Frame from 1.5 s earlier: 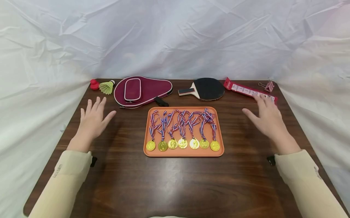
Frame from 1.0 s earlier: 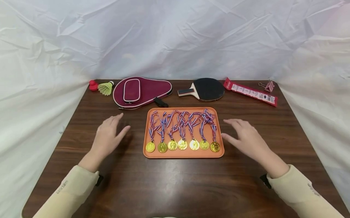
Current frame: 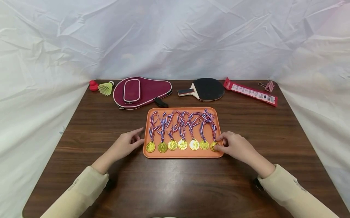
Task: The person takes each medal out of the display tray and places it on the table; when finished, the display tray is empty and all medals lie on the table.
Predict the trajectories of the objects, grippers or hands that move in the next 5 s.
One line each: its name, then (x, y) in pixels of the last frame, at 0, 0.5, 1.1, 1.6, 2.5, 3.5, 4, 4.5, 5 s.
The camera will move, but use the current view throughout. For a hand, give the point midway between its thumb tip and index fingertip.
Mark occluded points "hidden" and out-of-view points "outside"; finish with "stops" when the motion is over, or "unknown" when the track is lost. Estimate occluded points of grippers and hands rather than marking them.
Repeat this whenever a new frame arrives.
gold medal with striped ribbon: (214, 147) (214, 146) (217, 145) (225, 129) (234, 123) (233, 137) stops
right hand: (218, 146) (217, 147) (220, 143) (229, 129) (239, 121) (238, 136) (239, 135) (224, 134) (208, 144)

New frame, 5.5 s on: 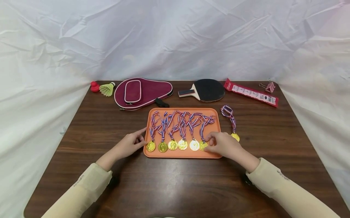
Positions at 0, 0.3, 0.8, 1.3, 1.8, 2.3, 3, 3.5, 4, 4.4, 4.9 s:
gold medal with striped ribbon: (203, 145) (203, 145) (204, 145) (204, 146) (207, 138) (223, 121) (248, 114) (250, 127) (250, 137) stops
right hand: (207, 147) (207, 147) (206, 147) (208, 146) (211, 137) (229, 120) (255, 114) (257, 126) (256, 137) stops

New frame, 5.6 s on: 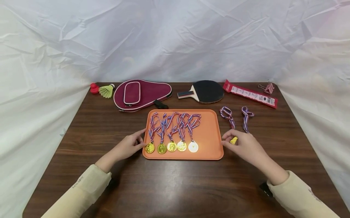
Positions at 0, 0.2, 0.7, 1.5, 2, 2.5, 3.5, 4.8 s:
gold medal with striped ribbon: (193, 147) (193, 147) (193, 147) (193, 147) (193, 147) (200, 139) (240, 124) (267, 132)
right hand: (225, 142) (216, 144) (203, 147) (196, 148) (198, 147) (205, 138) (246, 126) (274, 132)

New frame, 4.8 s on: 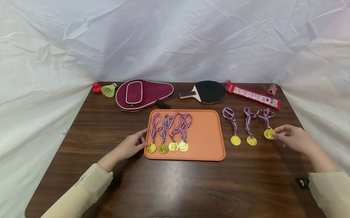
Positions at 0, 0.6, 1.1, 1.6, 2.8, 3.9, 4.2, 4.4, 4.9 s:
gold medal with striped ribbon: (270, 133) (271, 140) stops
gold medal with striped ribbon: (183, 147) (183, 147) (183, 147) (183, 147) (183, 146) (188, 140) (195, 135) (204, 133) (236, 130)
right hand: (277, 133) (278, 140) (264, 132) (218, 138) (188, 147) (192, 139) (200, 134) (209, 132) (242, 130)

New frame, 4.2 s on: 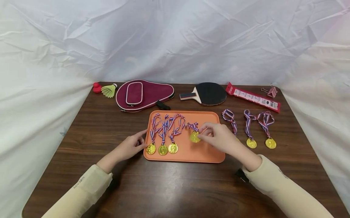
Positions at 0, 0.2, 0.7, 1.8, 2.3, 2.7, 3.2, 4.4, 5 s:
gold medal with striped ribbon: (195, 137) (204, 135) (236, 132) (292, 124) (297, 137) (295, 150) (292, 152) stops
right hand: (200, 136) (209, 134) (242, 132) (303, 124) (308, 137) (305, 149) (301, 153) (288, 137) (235, 129)

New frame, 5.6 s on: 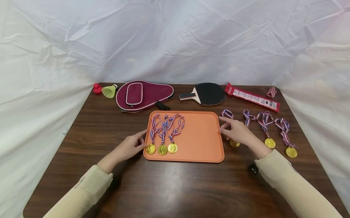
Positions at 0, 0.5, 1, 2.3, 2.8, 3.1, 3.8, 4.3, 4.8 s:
gold medal with striped ribbon: (151, 148) (151, 148) (151, 148) (144, 142) (129, 129) (127, 137) (128, 146) stops
left hand: (147, 138) (149, 137) (150, 148) (144, 141) (127, 129) (126, 136) (126, 146) (127, 142) (154, 149)

